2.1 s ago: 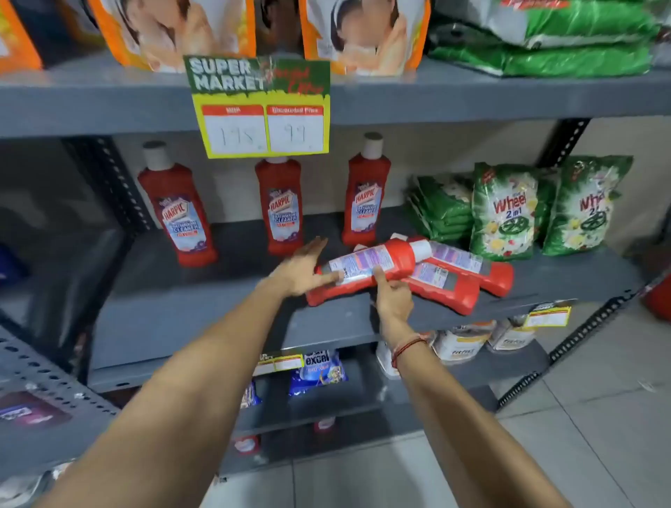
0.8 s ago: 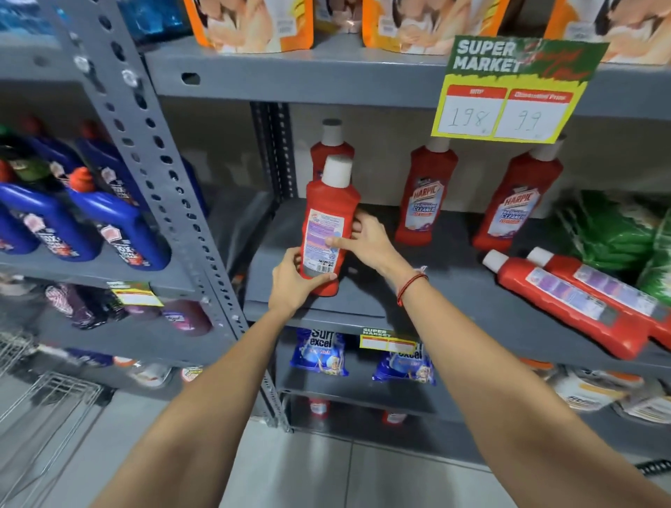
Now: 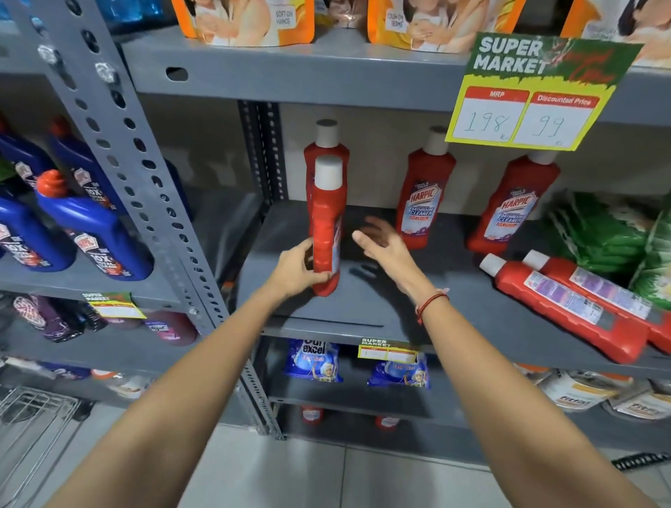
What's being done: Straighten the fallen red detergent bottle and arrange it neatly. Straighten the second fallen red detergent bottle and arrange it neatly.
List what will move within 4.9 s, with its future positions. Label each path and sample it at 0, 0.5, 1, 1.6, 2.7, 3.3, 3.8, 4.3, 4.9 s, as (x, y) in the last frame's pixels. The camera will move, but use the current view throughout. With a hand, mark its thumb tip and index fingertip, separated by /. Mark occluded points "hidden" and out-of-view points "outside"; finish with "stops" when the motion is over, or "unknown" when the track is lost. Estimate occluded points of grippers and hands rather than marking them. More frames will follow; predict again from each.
red Harpic bottle with white cap: (564, 305) (564, 305) (564, 305) (564, 305) (531, 312) (467, 241) (454, 242) (442, 241) (435, 242)
left hand: (331, 276)/(328, 246) (321, 289)/(312, 268) (318, 294)/(314, 275) (327, 302)/(321, 298) (525, 294)/(511, 297) (474, 239)/(451, 215) (434, 253)/(415, 237) (452, 297)/(427, 278) (416, 302)/(410, 280)
right hand: (348, 238)/(360, 222) (324, 276)/(332, 254) (312, 281)/(338, 268) (400, 269)/(416, 257) (528, 321)/(541, 298) (450, 263)/(476, 240) (443, 269)/(451, 246) (448, 260)/(459, 265) (424, 297)/(435, 275)

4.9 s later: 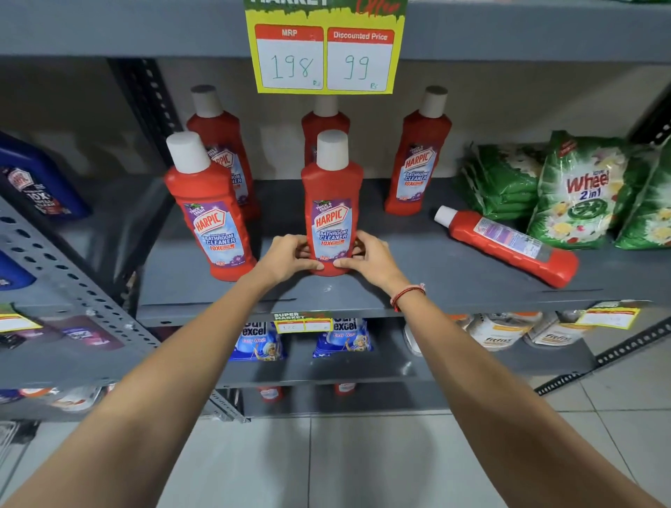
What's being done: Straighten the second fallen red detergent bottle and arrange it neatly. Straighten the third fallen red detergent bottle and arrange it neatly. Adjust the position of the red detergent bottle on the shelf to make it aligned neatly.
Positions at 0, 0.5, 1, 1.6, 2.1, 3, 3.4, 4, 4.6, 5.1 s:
red Harpic bottle with white cap: (508, 245) (508, 245) (504, 242) (496, 260) (452, 198) (454, 196) (445, 204) (441, 205) (452, 225) (454, 229)
left hand: (324, 269)/(320, 249) (296, 274)/(293, 266) (456, 260)/(446, 258) (482, 250)/(473, 255) (450, 209)/(426, 189) (457, 252)/(428, 232) (435, 257)/(433, 233) (427, 261)/(414, 239) (427, 284)/(419, 260) (427, 287)/(420, 263)
right hand: (332, 264)/(344, 241) (369, 260)/(373, 233) (499, 246)/(520, 229) (486, 249)/(492, 254) (447, 227)/(461, 199) (444, 214)/(454, 225) (443, 249)/(454, 222) (430, 262)/(435, 236) (437, 285)/(444, 259) (438, 290)/(445, 263)

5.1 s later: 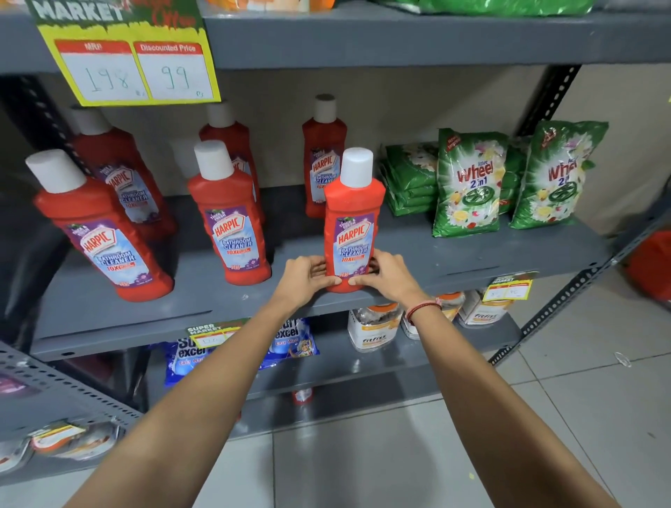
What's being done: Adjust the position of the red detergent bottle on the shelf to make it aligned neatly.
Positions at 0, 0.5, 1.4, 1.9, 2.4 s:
red Harpic bottle with white cap: (230, 219) (230, 219) (231, 235) (229, 240) (229, 240)
left hand: (338, 282)/(333, 260) (275, 281)/(269, 270) (241, 285)/(231, 266) (182, 301)/(175, 288) (123, 289)/(105, 262)
right hand: (348, 283)/(356, 257) (353, 296)/(361, 296) (250, 285)/(257, 261) (250, 297)/(267, 302) (133, 290)/(151, 252)

